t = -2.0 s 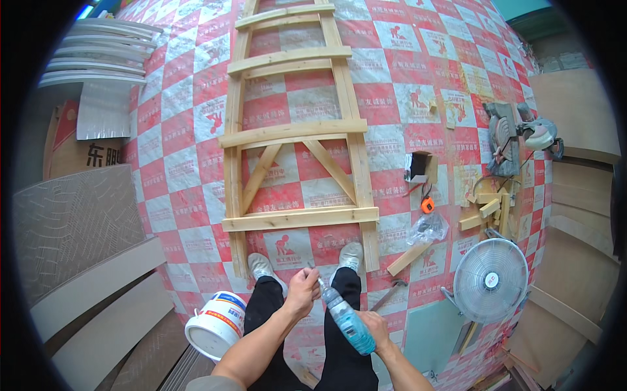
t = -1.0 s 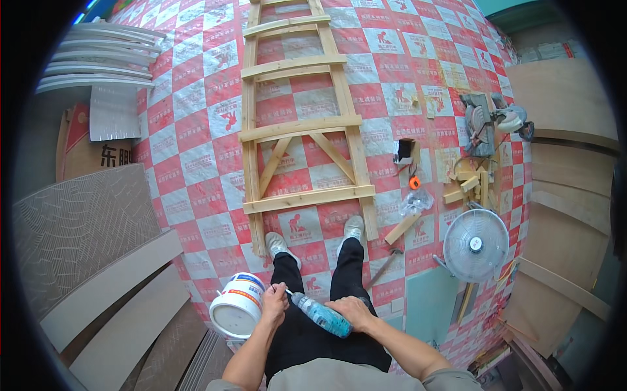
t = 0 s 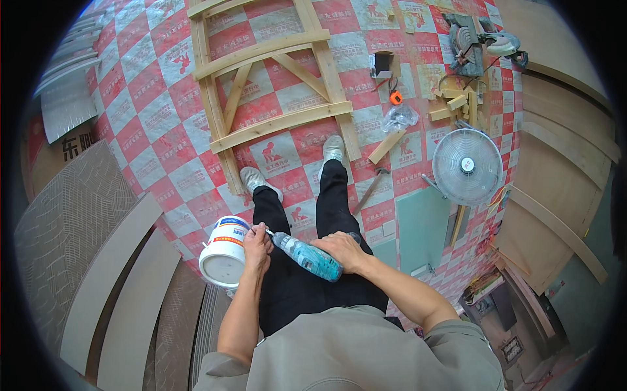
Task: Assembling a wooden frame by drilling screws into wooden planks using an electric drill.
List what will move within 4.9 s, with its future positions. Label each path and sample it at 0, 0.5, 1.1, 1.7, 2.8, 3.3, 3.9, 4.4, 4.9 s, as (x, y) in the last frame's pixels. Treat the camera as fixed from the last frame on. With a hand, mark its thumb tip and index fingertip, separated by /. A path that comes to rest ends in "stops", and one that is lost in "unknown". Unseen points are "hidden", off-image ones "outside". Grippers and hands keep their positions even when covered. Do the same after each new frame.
teal cordless drill: (310, 258) (314, 255) (315, 254) (314, 251) (332, 201) (366, 134) (366, 124) stops
left hand: (261, 223)/(264, 230) (265, 221)/(267, 228) (266, 220)/(268, 228) (266, 217)/(270, 225) (298, 158)/(300, 167) (342, 115)/(348, 116) (341, 112)/(346, 111) (342, 112)/(346, 113) (337, 112)/(341, 117)
right hand: (325, 259)/(313, 245) (325, 258)/(315, 244) (325, 256)/(316, 242) (325, 253)/(316, 240) (341, 212)/(339, 193) (362, 145)/(366, 142) (361, 133)/(365, 133) stops

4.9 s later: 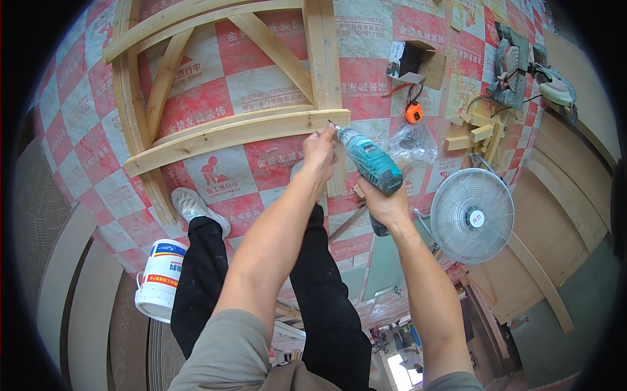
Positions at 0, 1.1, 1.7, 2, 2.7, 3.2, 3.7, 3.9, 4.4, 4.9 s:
teal cordless drill: (371, 162) (361, 161) (355, 155) (359, 149) (360, 201) (270, 274) (233, 295) (226, 295) (231, 284) (223, 295)
black screw: hidden hidden hidden (281, 125) (232, 168) (192, 212) (167, 243) (163, 249) (156, 250) (158, 251)
left hand: (327, 126)/(331, 134) (289, 132)/(278, 132) (289, 132)/(279, 132) (289, 132)/(279, 132) (288, 138)/(280, 139) (200, 212)/(211, 214) (164, 238)/(173, 245) (159, 242)/(167, 246) (149, 237)/(158, 245) (152, 234)/(159, 247)
right hand: (360, 179)/(367, 176) (362, 184)/(365, 165) (355, 175)/(362, 163) (359, 171)/(363, 157) (356, 225)/(361, 211) (264, 295)/(267, 288) (231, 317)/(233, 312) (224, 317)/(226, 309) (226, 309)/(227, 297) (220, 316)/(220, 306)

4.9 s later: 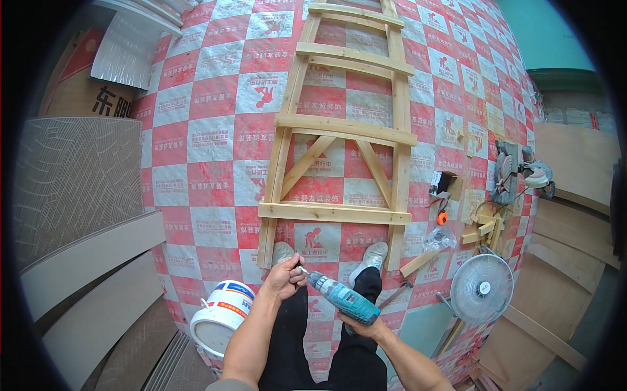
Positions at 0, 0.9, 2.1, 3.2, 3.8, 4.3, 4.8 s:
teal cordless drill: (346, 299) (314, 268) (311, 266) (305, 246) (296, 235) (293, 233) (285, 231)
black screw: (297, 266) (288, 230) (281, 227) (278, 216) (271, 212) stops
left hand: (296, 254)/(302, 263) (288, 229)/(294, 231) (262, 212)/(261, 214) (265, 212)/(264, 212) (268, 213)/(265, 212) (268, 213)/(265, 211) (263, 215)/(262, 215)
right hand: (338, 315)/(339, 309) (314, 284)/(316, 270) (311, 275)/(312, 262) (305, 260)/(306, 248) (293, 250)/(298, 239) (294, 247)/(298, 238) (289, 244)/(296, 238)

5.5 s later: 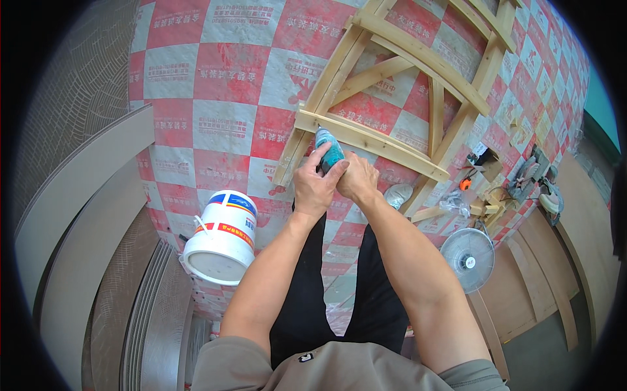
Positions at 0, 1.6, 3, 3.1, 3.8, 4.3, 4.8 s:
teal cordless drill: (329, 152) (323, 148) (333, 144) (333, 146) (339, 143) (344, 147) (339, 151)
left hand: (345, 165)/(329, 147) (332, 157)/(319, 141) (319, 164)/(322, 172) (319, 152)/(323, 160) (321, 119)/(326, 128) (328, 115)/(331, 118) (320, 116)/(324, 120)
right hand: (331, 174)/(342, 166) (329, 161)/(338, 147) (339, 157)/(347, 148) (341, 159)/(348, 153) (340, 160)/(349, 155) (343, 163)/(352, 157) (344, 168)/(353, 162)

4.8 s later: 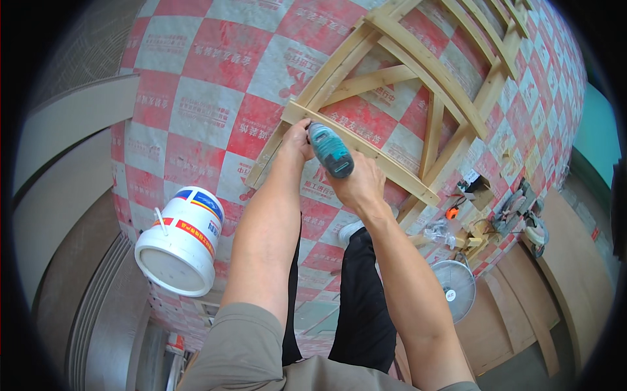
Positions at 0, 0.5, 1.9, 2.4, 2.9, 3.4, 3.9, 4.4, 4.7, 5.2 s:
teal cordless drill: (330, 150) (355, 186) (416, 232) (392, 215) (366, 224) (339, 190) (333, 175) (333, 167) (332, 166) (330, 162)
black screw: hidden (315, 140) (372, 185) (344, 162) (337, 163) (311, 129) (310, 126) (313, 123) stops
left hand: (312, 117)/(316, 122) (313, 134)/(320, 140) (289, 135)/(271, 131) (293, 138)/(271, 134) (291, 181)/(308, 193) (303, 179)/(320, 181) (345, 182)/(324, 161) (342, 170)/(323, 155) (339, 168)/(324, 155) (338, 162)/(327, 151)
right hand: (333, 169)/(344, 164) (352, 205)/(361, 176) (410, 243)/(414, 222) (385, 232)/(390, 206) (360, 239)/(371, 214) (341, 208)/(350, 182) (335, 198)/(344, 174) (336, 190)/(344, 175) stops

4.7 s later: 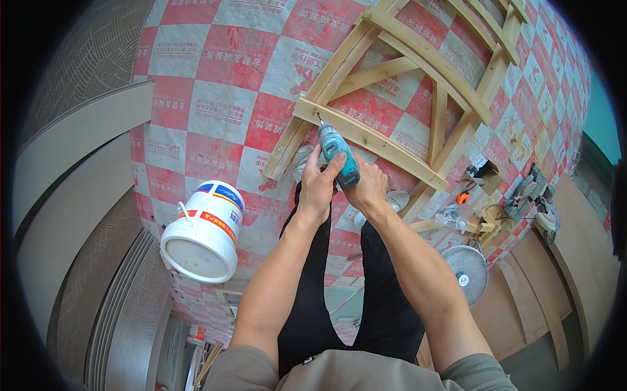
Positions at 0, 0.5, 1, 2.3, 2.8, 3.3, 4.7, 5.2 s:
teal cordless drill: (338, 154) (337, 151) (339, 150) (335, 147) (331, 147) (330, 146) (338, 141) (349, 137)
left hand: (343, 156)/(331, 145) (342, 150)/(333, 141) (342, 148)/(332, 140) (303, 111)/(297, 108) (303, 108)/(295, 105) (299, 110)/(292, 106) (303, 112)/(296, 107) (307, 115)/(296, 111)
right hand: (342, 177)/(350, 163) (340, 175)/(350, 161) (341, 172)/(349, 157) (343, 163)/(347, 154) (342, 163)/(345, 155) (342, 163)/(347, 154) (340, 158)/(350, 148) (348, 155)/(355, 145)

